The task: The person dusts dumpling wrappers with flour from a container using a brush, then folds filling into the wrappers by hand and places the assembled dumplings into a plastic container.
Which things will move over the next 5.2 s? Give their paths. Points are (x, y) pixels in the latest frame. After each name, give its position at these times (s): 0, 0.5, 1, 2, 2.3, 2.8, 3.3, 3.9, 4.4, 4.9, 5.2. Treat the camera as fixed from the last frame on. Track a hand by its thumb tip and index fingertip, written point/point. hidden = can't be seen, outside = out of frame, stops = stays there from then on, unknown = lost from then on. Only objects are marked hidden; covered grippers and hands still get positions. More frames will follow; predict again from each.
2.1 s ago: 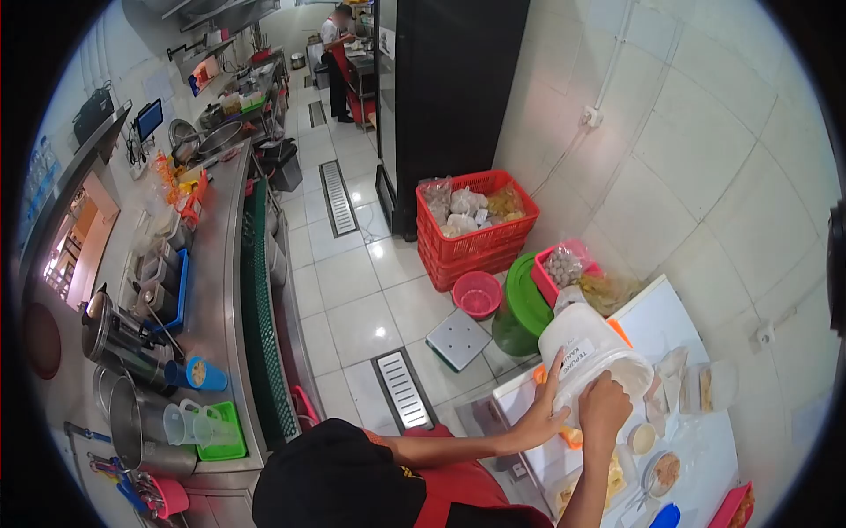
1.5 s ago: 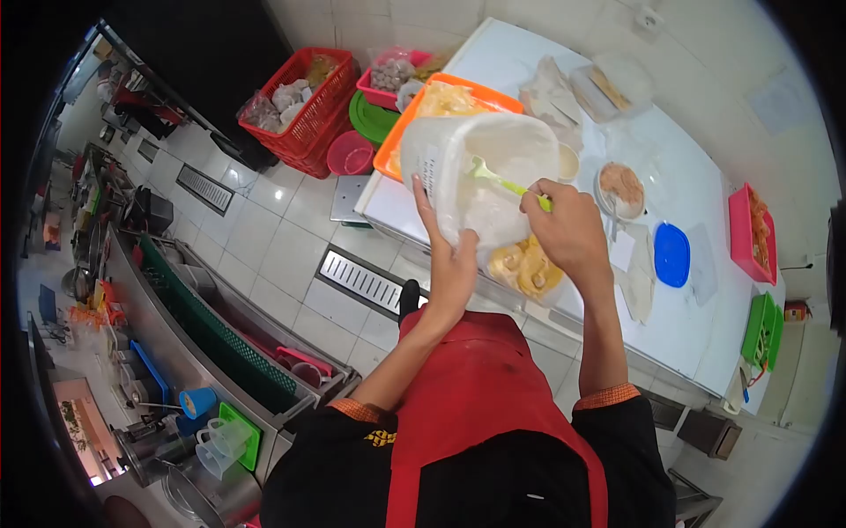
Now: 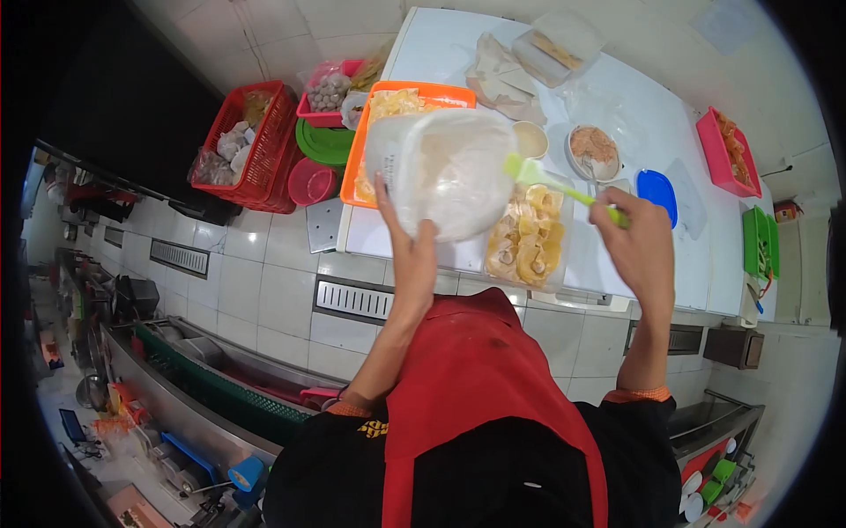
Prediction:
white plastic flour tub: (443, 174) (516, 189) (463, 161) (531, 184) (472, 153) (447, 149) (397, 140) (447, 125) (668, 265) (655, 255) (655, 255)
lime green brush: (562, 186) (541, 196) (563, 266) (557, 206) (601, 242) (565, 212) (559, 276) (624, 229) (683, 280) hidden hidden
left hand: (425, 223)/(377, 175) (495, 241)/(455, 177) (450, 211)/(404, 164) (503, 235)/(471, 167) (453, 203)/(410, 150) (430, 198)/(386, 159) (380, 191)/(355, 159) (399, 162)/(389, 119) (652, 268)/(631, 238) (446, 137)/(439, 130) (421, 131)/(414, 130)
right hand: (593, 206)/(596, 200) (553, 202)/(557, 209) (586, 265)/(592, 272) (594, 228)/(590, 238) (637, 268)/(629, 283) (581, 218)/(581, 228) (578, 285)/(581, 295) (643, 267)/(641, 271) (688, 295)/(710, 281) (690, 231)/(709, 224) (578, 181)/(586, 164)

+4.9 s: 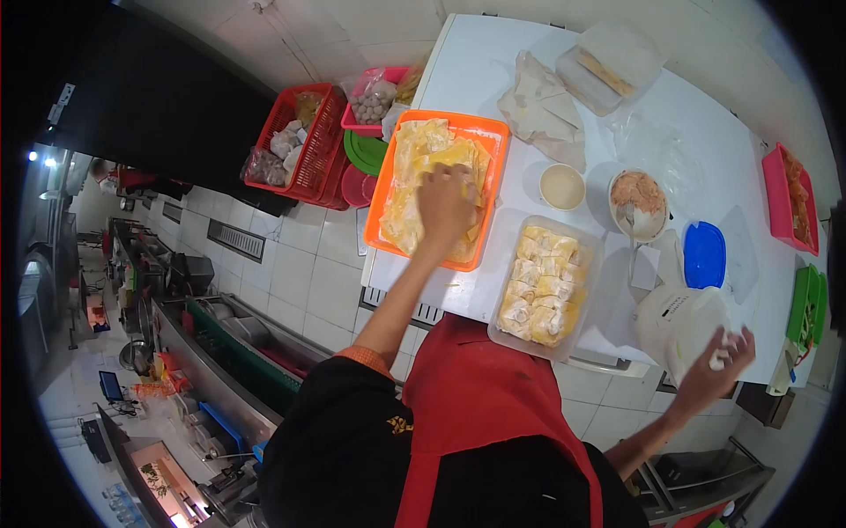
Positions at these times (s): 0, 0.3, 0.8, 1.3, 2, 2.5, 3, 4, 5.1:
yellow dumpling: (452, 161) (450, 160) (528, 199) (520, 206) (530, 206) (529, 208) (536, 203) (537, 229) (556, 297)
left hand: (471, 182)/(465, 172) (451, 167)/(444, 165) (475, 179)/(475, 162) (529, 201)/(537, 199) (543, 198)/(549, 201) (539, 197)/(544, 197) (548, 195)/(552, 194) (536, 226)/(538, 215) (534, 307)/(551, 283)
right hand: (719, 326)/(742, 321) (599, 257)/(611, 239) (535, 196)/(569, 172) (578, 208)/(569, 194) (578, 218)/(563, 190) (581, 216)/(556, 187) (576, 207)/(570, 174) (552, 227)/(589, 199) (574, 281)/(596, 273)

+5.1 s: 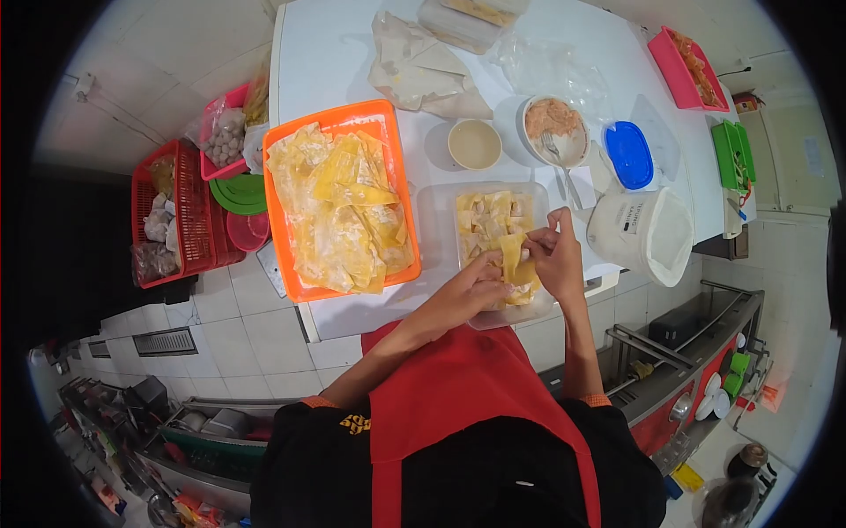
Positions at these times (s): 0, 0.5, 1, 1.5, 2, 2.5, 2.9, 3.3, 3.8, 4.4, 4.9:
yellow dumpling: (517, 261) (515, 215) (503, 209) hidden hidden hidden hidden hidden hidden hidden hidden
yellow dumpling: (354, 173) (354, 173) (356, 158) (355, 165) (422, 167) (437, 181) (450, 185) (448, 182) (451, 186) (473, 210) (507, 262)
left hand: (506, 286)/(507, 251) (421, 248)/(440, 239) (373, 171)/(351, 161) (363, 170)/(344, 158) (391, 165)/(367, 144) (450, 167)/(453, 157) (458, 168)/(462, 162) (448, 163)/(451, 157) (467, 195)/(462, 179) (491, 225)/(478, 201) (505, 296)/(501, 260)
right hand: (524, 236)/(545, 219) (514, 202)/(523, 191) (503, 217)/(514, 198) (457, 209)/(466, 183) (439, 170)/(453, 114) (509, 170)/(483, 157) (506, 173)/(466, 152) (474, 181)/(491, 137) (481, 187)/(508, 145) (491, 200)/(515, 170) (517, 237)/(538, 218)

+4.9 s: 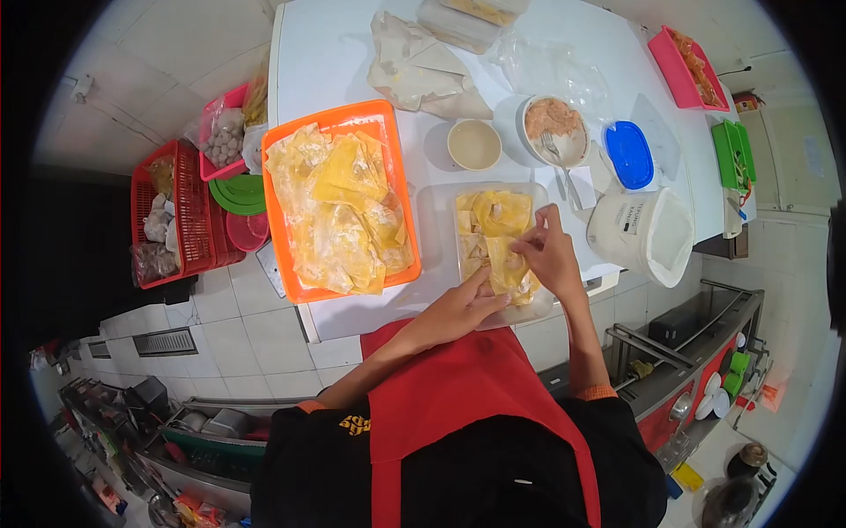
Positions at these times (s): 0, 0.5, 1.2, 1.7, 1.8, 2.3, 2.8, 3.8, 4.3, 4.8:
yellow dumpling: (506, 263) (503, 224) hidden hidden hidden hidden hidden hidden hidden hidden
yellow dumpling: (350, 172) (350, 172) (467, 174) (440, 191) (437, 188) (449, 188) (458, 194) (478, 228) (495, 257) (497, 246)
left hand: (504, 297)/(500, 261) (379, 193)/(377, 187) (453, 204)/(445, 185) (445, 171)/(450, 161) (447, 169)/(449, 160) (466, 171)/(470, 166) (446, 171)/(454, 163) (461, 207)/(472, 217) (435, 268)/(432, 230) (332, 178)/(327, 168)
right hand: (517, 238)/(538, 218) (497, 214)/(511, 202) (470, 176)/(493, 134) (498, 162)/(480, 145) (507, 168)/(485, 152) (509, 170)/(464, 151) (489, 177)/(501, 142) (489, 215)/(505, 185) (507, 247)/(523, 227) (502, 233)/(518, 208)

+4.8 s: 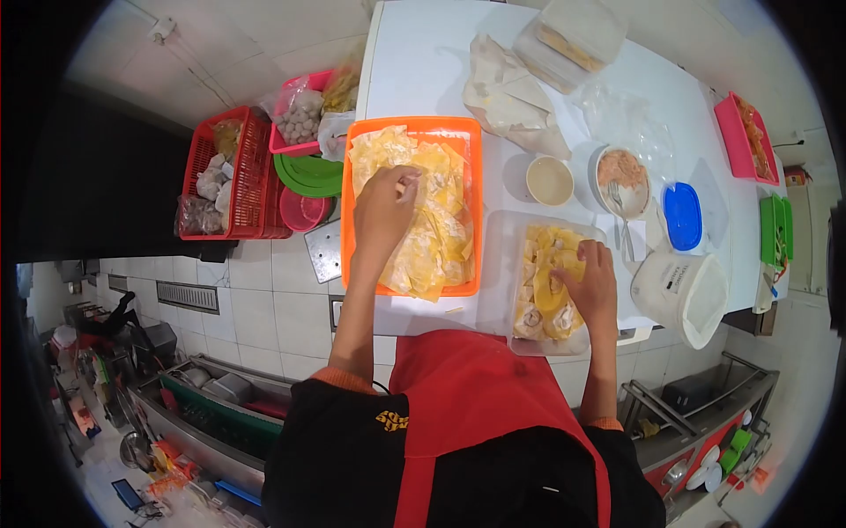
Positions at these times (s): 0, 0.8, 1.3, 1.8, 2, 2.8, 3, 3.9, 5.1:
yellow dumpling: (412, 189) (515, 224) (511, 233) (518, 212) (523, 223) (530, 235) (527, 242) (545, 262) (558, 288)
left hand: (416, 182)/(412, 172) (516, 232)/(510, 209) (521, 221)/(519, 212) (536, 211)/(530, 208) (543, 220)/(538, 220) (535, 226)/(536, 217) (533, 236)/(528, 222) (558, 291)/(550, 250) (450, 171)/(433, 150)
right hand: (559, 269)/(579, 249) (518, 240)/(559, 197) (571, 210)/(558, 182) (577, 222)/(545, 198) (574, 221)/(542, 196) (553, 234)/(572, 204) (541, 232)/(565, 184) (558, 251)/(582, 239) (572, 274)/(592, 269)

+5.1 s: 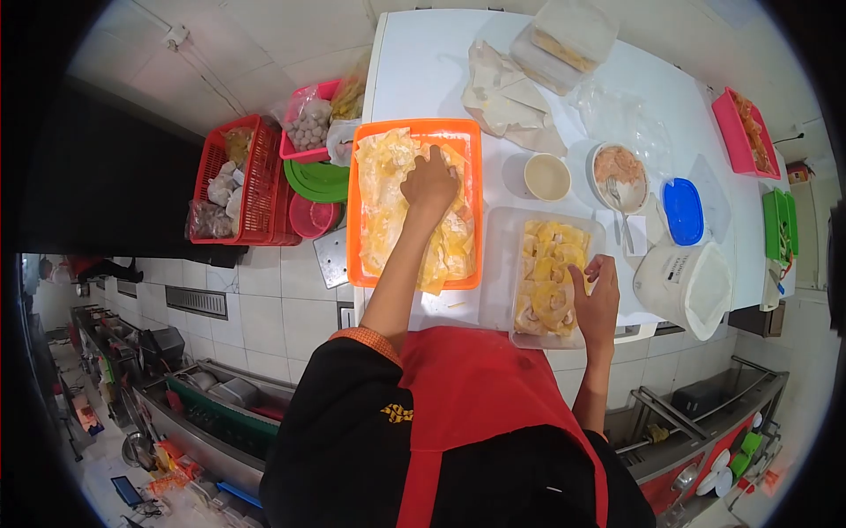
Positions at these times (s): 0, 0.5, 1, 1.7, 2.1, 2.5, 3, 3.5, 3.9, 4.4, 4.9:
yellow dumpling: (439, 172) (441, 172) (507, 211) (496, 209) (506, 221) (515, 222) (527, 232) (527, 245) (523, 256) (560, 304) (553, 319)
left hand: (452, 170)/(435, 151) (449, 172)/(438, 143) (482, 189)/(480, 159) (506, 193)/(508, 190) (518, 207)/(517, 202) (523, 208)/(528, 202) (534, 227)/(532, 220) (532, 247)/(526, 223) (527, 269)/(522, 232) (552, 308)/(554, 278) (477, 260)/(490, 263)
right hand: (572, 265)/(591, 260) (535, 254)/(551, 249) (533, 191)/(549, 160) (574, 207)/(556, 185) (560, 220)/(524, 196) (547, 226)/(554, 190) (553, 234)/(577, 204) (538, 236)/(557, 194) (534, 245)/(552, 210) (578, 285)/(600, 266) (562, 304)/(573, 290)

